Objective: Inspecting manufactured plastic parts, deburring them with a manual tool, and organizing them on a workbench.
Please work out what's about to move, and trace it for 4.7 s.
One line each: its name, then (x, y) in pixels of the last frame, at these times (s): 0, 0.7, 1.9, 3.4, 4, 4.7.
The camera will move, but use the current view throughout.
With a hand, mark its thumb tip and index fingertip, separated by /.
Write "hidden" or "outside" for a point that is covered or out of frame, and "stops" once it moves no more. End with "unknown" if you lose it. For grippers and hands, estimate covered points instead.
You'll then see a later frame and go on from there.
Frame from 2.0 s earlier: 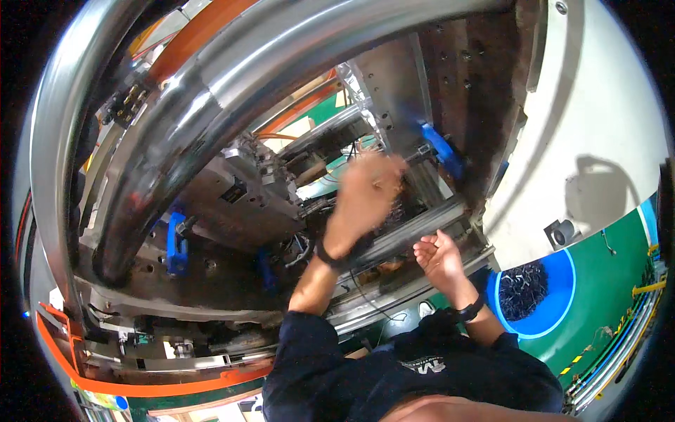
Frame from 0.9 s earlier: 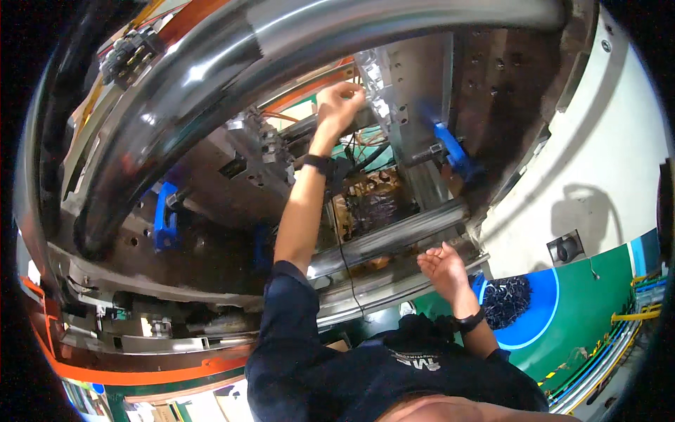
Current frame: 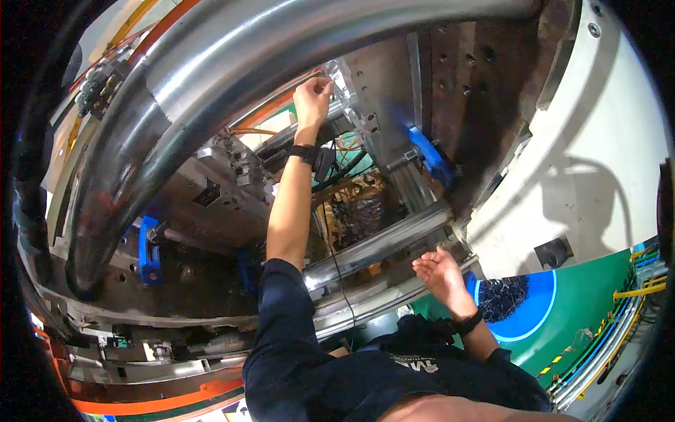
left hand: (331, 85)/(328, 83) (337, 100)/(334, 81) (381, 244)/(380, 238) (336, 92)/(335, 91) (341, 107)/(337, 88) (345, 147)/(337, 133)
right hand: (441, 246)/(426, 257) (434, 248)/(421, 258) (396, 212)/(373, 215) (401, 238)/(383, 247) (398, 239)/(379, 250) (399, 258)/(382, 270)

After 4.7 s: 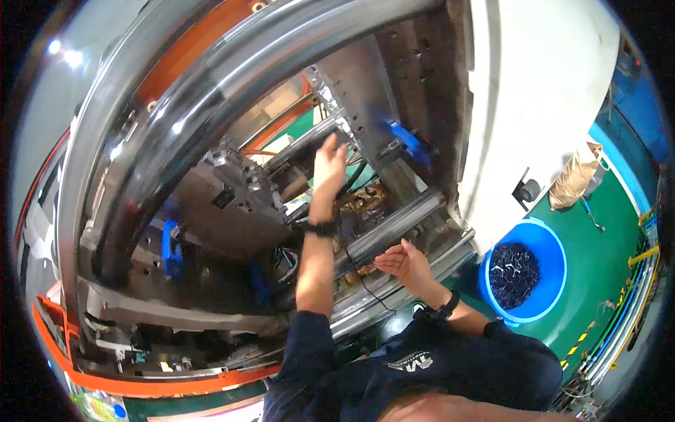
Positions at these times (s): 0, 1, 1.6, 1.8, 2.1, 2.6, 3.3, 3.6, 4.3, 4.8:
orange sliding safety door with window: (111, 386) (275, 330) (328, 315) (358, 296) (361, 280) (349, 358) stops
left hand: (345, 146)/(337, 136) outside outside outside outside outside (410, 387)/(397, 385) (381, 415)/(371, 405) outside outside
right hand: (405, 239)/(390, 252) (285, 380)/(292, 377) (398, 324)/(404, 322) (451, 280)/(455, 281) (477, 250)/(482, 245) (525, 346)/(502, 363) outside (352, 420)/(350, 421) outside outside

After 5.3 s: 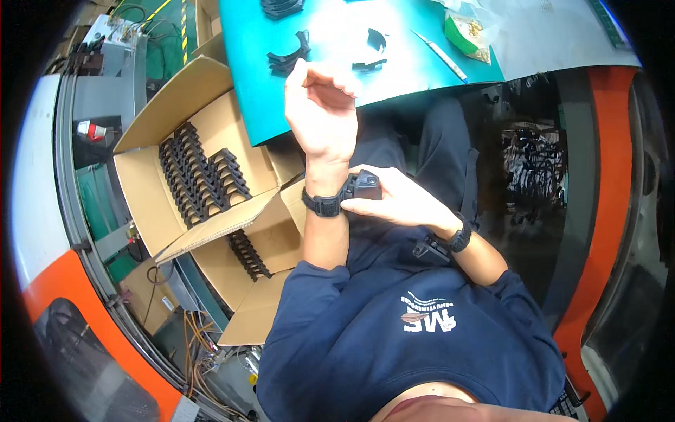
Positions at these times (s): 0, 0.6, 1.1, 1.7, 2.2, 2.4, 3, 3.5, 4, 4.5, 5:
deburring knife with taped handle: (442, 56) (430, 51) (473, 69) (509, 151) (516, 198) (515, 196) (509, 183) (493, 192) (490, 197) (492, 199) (508, 186)
black curved plastic clamp: (377, 42) (374, 48) (386, 68) (453, 162) (458, 202) (459, 199) (449, 173) (434, 169) (440, 184) (464, 191) (482, 164)
left hand: (293, 68)/(325, 79) (385, 66)/(371, 55) (387, 94)/(378, 81) (450, 173)/(417, 119) (449, 229)/(383, 143) (449, 226)/(394, 144) (433, 181)/(421, 144) (451, 183)/(429, 134) (453, 195)/(424, 131) (424, 168)/(436, 123) (449, 198)/(438, 169)
right hand: (347, 207)/(345, 190) (435, 62)/(440, 56) (459, 76)/(451, 71) (483, 143)/(479, 115) (479, 199)/(485, 169) (482, 200)/(485, 168) (491, 184)/(477, 159) (464, 195)/(452, 168) (451, 206)/(455, 175) (464, 205)/(453, 193) (486, 175)/(474, 166)

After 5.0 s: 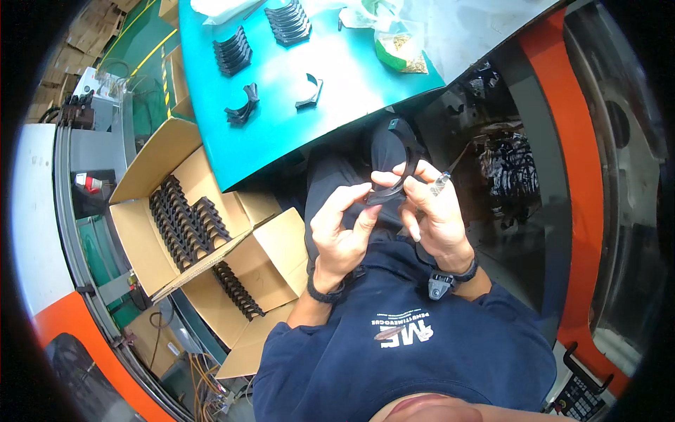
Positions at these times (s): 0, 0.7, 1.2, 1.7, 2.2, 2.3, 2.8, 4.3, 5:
deburring knife with taped handle: (440, 184) (408, 220) (379, 192) (365, 189) (363, 189) (362, 188) (360, 188) (436, 153) (441, 152)
black curved plastic clamp: (407, 169) (312, 191) (315, 211) (307, 198) (299, 194) (301, 194) (304, 194) (305, 95) (304, 31)
left hand: (382, 209)/(364, 184) (343, 186)/(362, 177) (341, 200)/(347, 192) (341, 193)/(342, 193) (333, 188)/(342, 204) (335, 188)/(341, 199) (338, 187)/(342, 196) (308, 100)/(312, 118) (299, 44)/(287, 41)
right hand: (412, 179)/(400, 174) (374, 216)/(372, 186) (381, 199)/(392, 166) (367, 198)/(376, 172) (364, 197)/(373, 174) (363, 197)/(374, 174) (360, 198)/(372, 175) (442, 160)/(443, 155) (448, 155)/(448, 154)

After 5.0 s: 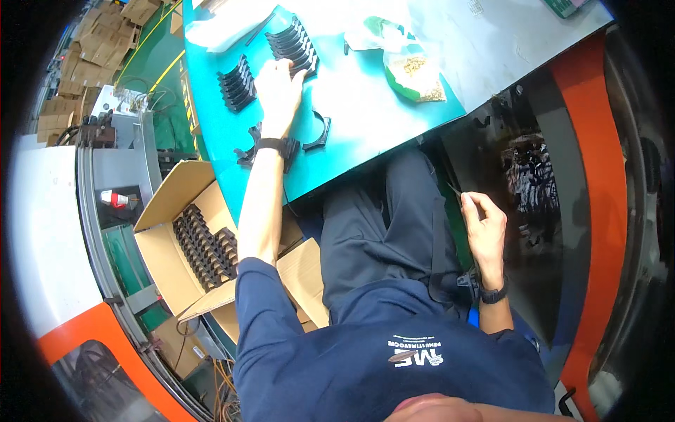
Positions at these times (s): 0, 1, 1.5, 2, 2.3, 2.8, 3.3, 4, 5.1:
deburring knife with taped handle: (459, 194) (444, 248) (450, 253) (425, 269) (420, 269) (420, 276) (411, 280) (419, 236) (427, 211)
black curved plastic clamp: (321, 133) (377, 278) (373, 278) (374, 272) (361, 266) (379, 280) (379, 301) (398, 226) (307, 79)
left hand: (305, 72)/(292, 70) (377, 291)/(335, 245) (370, 290)/(327, 244) (349, 263)/(334, 234) (362, 281)/(343, 230) (355, 270)/(343, 230) (357, 272)/(352, 261) (332, 222)/(332, 209) (312, 86)/(308, 82)
right hand: (465, 199)/(466, 195) (416, 249)/(399, 237) (420, 255)/(407, 239) (403, 273)/(385, 254) (379, 281)/(378, 258) (387, 286)/(380, 276) (387, 284)/(370, 299) (403, 225)/(395, 236) (421, 195)/(411, 199)

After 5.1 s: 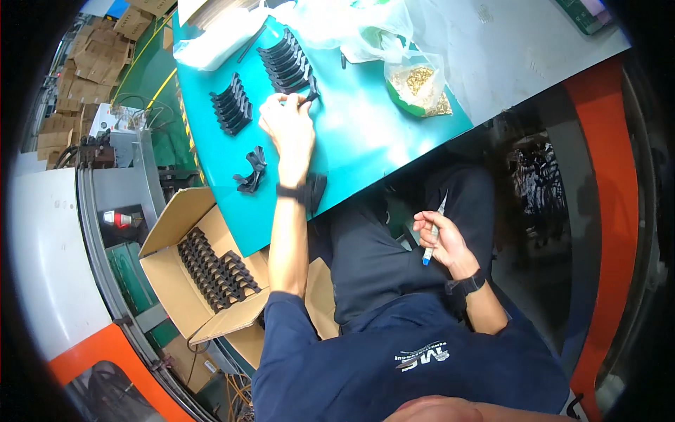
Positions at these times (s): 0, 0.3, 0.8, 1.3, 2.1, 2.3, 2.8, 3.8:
deburring knife with taped handle: (435, 229) (467, 231) (453, 290) (465, 247) (479, 241) (466, 252) (428, 281) (442, 312)
black curved plastic clamp: (302, 99) (391, 229) (396, 298) (363, 188) (294, 101) stops
black curved plastic clamp: (252, 171) (252, 171) (252, 171) (252, 171) (252, 171) (254, 170) (389, 275) (373, 317)
left hand: (308, 106)/(302, 102) (380, 253)/(377, 246) (389, 325)/(379, 310) (353, 211)/(347, 205) (276, 122)/(252, 112) (260, 179)/(250, 172) (373, 290)/(382, 283) (357, 329)/(330, 273)
right hand: (427, 213)/(418, 218) (435, 235)/(421, 208) (405, 315)/(399, 269) (433, 242)/(421, 227) (458, 234)/(448, 236) (445, 246)/(434, 247) (386, 293)/(391, 246) (391, 324)/(406, 267)

